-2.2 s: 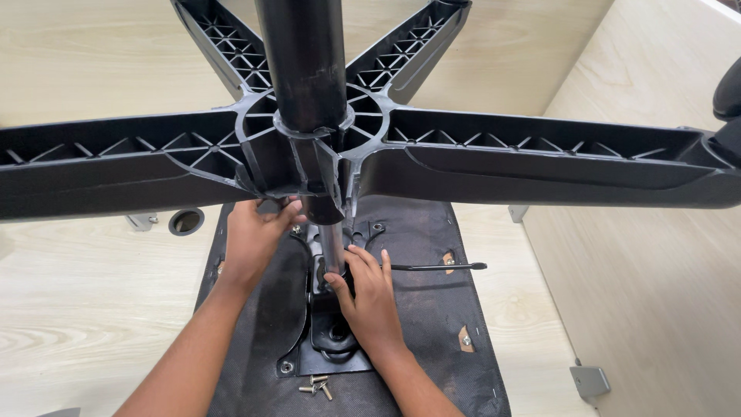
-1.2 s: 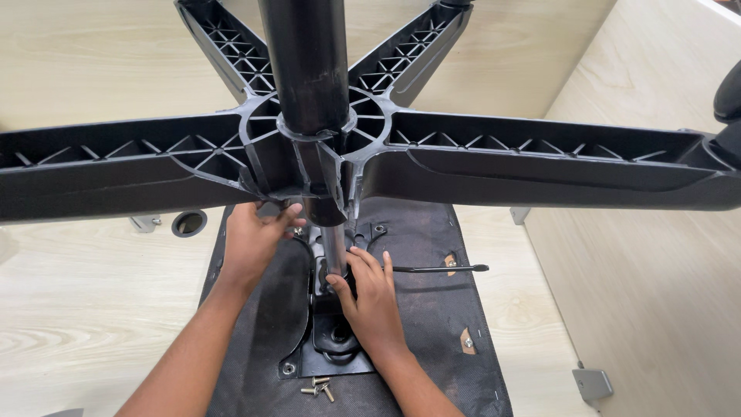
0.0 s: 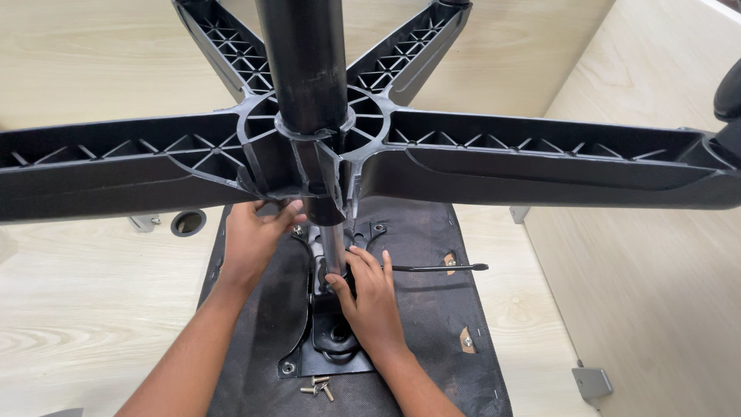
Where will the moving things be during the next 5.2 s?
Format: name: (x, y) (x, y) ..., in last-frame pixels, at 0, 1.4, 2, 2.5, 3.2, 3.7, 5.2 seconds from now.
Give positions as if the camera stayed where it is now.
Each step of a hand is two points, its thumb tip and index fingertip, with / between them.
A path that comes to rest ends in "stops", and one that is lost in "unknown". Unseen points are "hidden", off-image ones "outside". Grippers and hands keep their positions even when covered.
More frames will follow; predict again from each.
left hand: (298, 203)/(297, 206) (284, 198)/(288, 204) (286, 199)/(287, 202) (295, 206)/(292, 203) (294, 203)/(284, 196) (295, 199)/(287, 190) (293, 195)/(292, 189)

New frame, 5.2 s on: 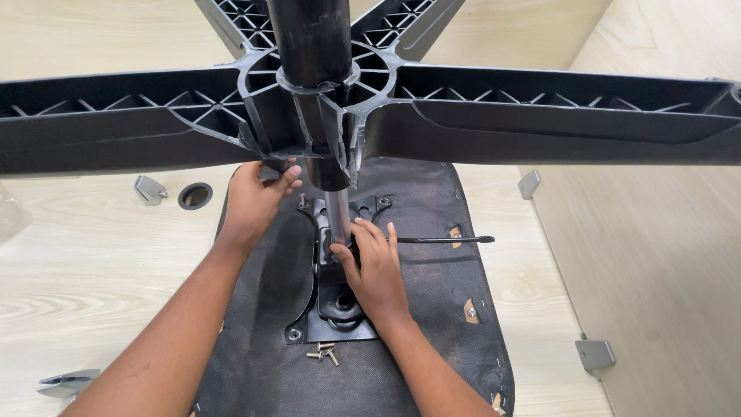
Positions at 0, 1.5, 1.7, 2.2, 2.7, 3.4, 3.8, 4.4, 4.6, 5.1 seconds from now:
black-handled screwdriver: (274, 174) (295, 200) (297, 199) (268, 211) (259, 287) (301, 347) (293, 349) (242, 315) (248, 314) (280, 318)
short metal bolt: (302, 200) hidden hidden hidden hidden hidden hidden (319, 346) stops
left hand: (297, 166)/(296, 161) (313, 206)/(310, 197) (309, 205)/(305, 195) (280, 216)/(273, 210) (289, 286)/(278, 288) (318, 353)/(333, 324) (315, 351)/(321, 322) (268, 314)/(263, 289) (267, 322)/(273, 283) (296, 328)/(279, 293)
right hand: (331, 246)/(345, 231) (333, 244)/(346, 225) (332, 244)/(346, 227) (332, 244)/(345, 228) (330, 244)/(347, 228) (332, 244)/(348, 230) (332, 245)/(348, 229) (329, 250)/(344, 224) (356, 249)/(364, 251) (290, 291)/(299, 280)

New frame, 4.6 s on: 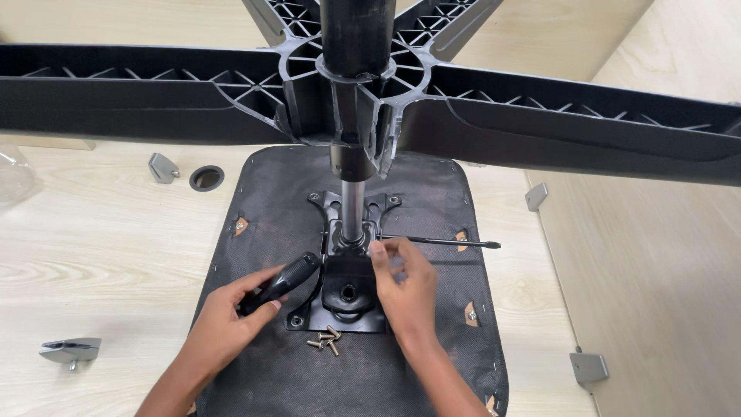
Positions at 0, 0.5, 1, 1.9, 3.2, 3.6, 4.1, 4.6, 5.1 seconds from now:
black-handled screwdriver: (259, 298) (293, 303) (283, 302) (208, 347) (226, 344) (212, 358) (168, 371) (103, 410) (95, 410)
left hand: (278, 306)/(285, 270) (307, 314)/(292, 279) (206, 317)/(196, 295) (199, 313)/(199, 298) (200, 314)/(200, 301) (200, 314)/(200, 298) (199, 318)/(202, 296) (203, 326)/(201, 307) (208, 327)/(198, 311)
right hand: (372, 243)/(378, 247) (307, 276)/(315, 268) (286, 276)/(298, 272) (195, 341)/(214, 317) (224, 332)/(240, 310) (202, 358)/(218, 332) (130, 398)/(153, 354) (117, 347)/(121, 317) (108, 381)/(90, 363)

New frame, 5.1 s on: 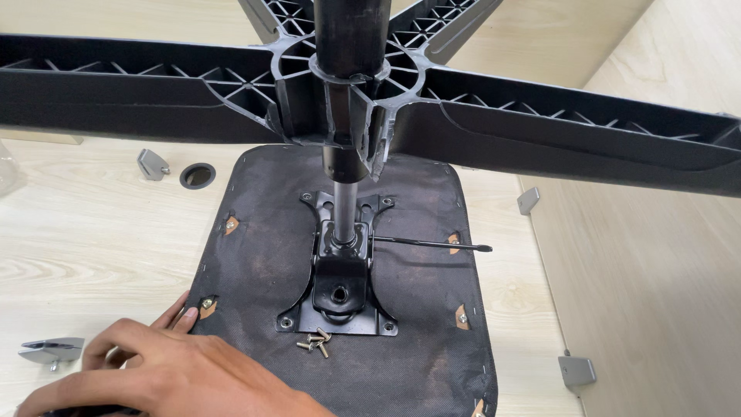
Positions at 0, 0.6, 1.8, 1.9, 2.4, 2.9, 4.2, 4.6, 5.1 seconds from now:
left hand: (199, 327)/(189, 310) (178, 345)/(152, 334) (199, 313)/(184, 307) (203, 321)/(191, 312) (199, 334)/(192, 311) (197, 365)/(202, 319) (164, 366)/(115, 360) (156, 392)/(113, 393) (164, 380)/(111, 372)
right hand: (95, 383)/(77, 364) (112, 397)/(95, 394) (178, 344)/(224, 325) (105, 378)/(129, 327) (107, 362)/(122, 321) (210, 370)/(189, 308) (118, 357)/(173, 314) (120, 357)/(178, 317) (144, 343)/(190, 314)

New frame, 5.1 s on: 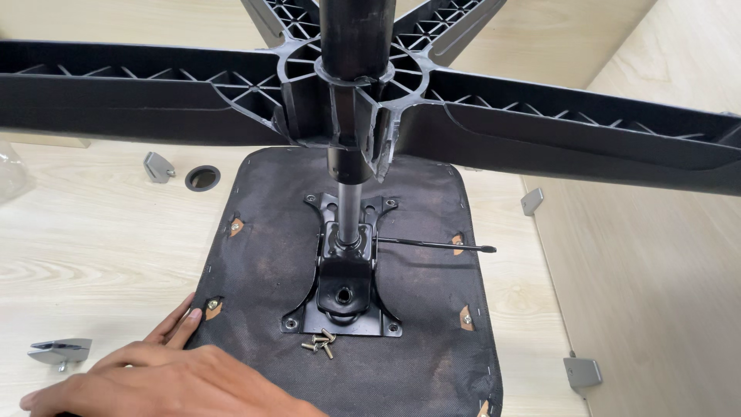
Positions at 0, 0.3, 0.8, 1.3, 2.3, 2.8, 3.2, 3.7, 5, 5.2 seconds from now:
black-handled screwdriver: hidden (78, 389) (70, 413) (107, 391) (145, 369) (146, 365) (149, 364) (133, 373) (112, 384) (110, 386)
left hand: (164, 381)/(111, 374) (167, 399)/(118, 378) (173, 373)/(129, 359) (221, 310)/(226, 289) (196, 300)/(207, 272) (228, 310)/(240, 286) (229, 302)/(241, 284) (229, 300)/(232, 272) (230, 294)/(228, 269) (229, 292)/(230, 269)
right hand: (145, 344)/(190, 315) (162, 348)/(194, 315) (96, 402)/(82, 388) (124, 400)/(94, 378) (120, 380)/(99, 341) (141, 372)/(113, 332) (134, 375)/(107, 326) (110, 396)/(95, 360) (116, 405)/(94, 380) (121, 402)/(97, 381)

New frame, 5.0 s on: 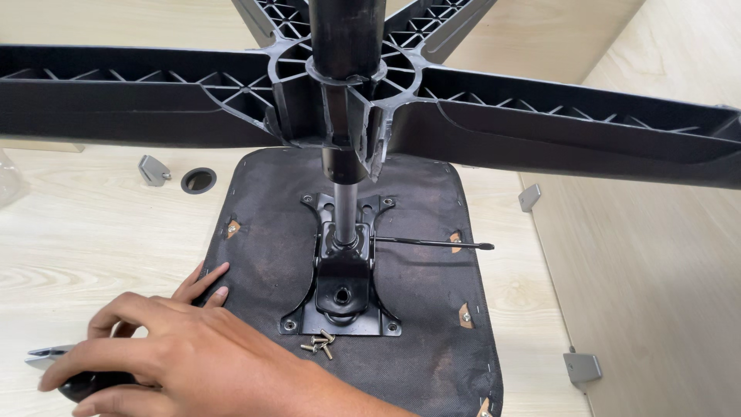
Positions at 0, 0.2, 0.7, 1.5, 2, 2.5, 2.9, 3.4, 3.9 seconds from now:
black-handled screwdriver: (106, 387) (105, 389) (101, 395) (87, 393) (87, 405) (94, 406) (108, 398) (99, 384) (106, 390)
left hand: (227, 295)/(225, 270) (227, 294)/(228, 270) (226, 294)/(221, 272) (227, 293)/(230, 269) (226, 290)/(225, 268) (227, 291)/(228, 267) (226, 290)/(229, 268) (225, 304)/(227, 276) (212, 316)/(219, 280)
right hand: (111, 408)/(88, 384) (116, 405)/(91, 384) (110, 411)/(90, 389) (107, 389)/(79, 369) (116, 311)/(184, 259) (97, 376)/(67, 359) (106, 412)/(89, 397) (99, 403)/(85, 375) (121, 408)/(100, 382)

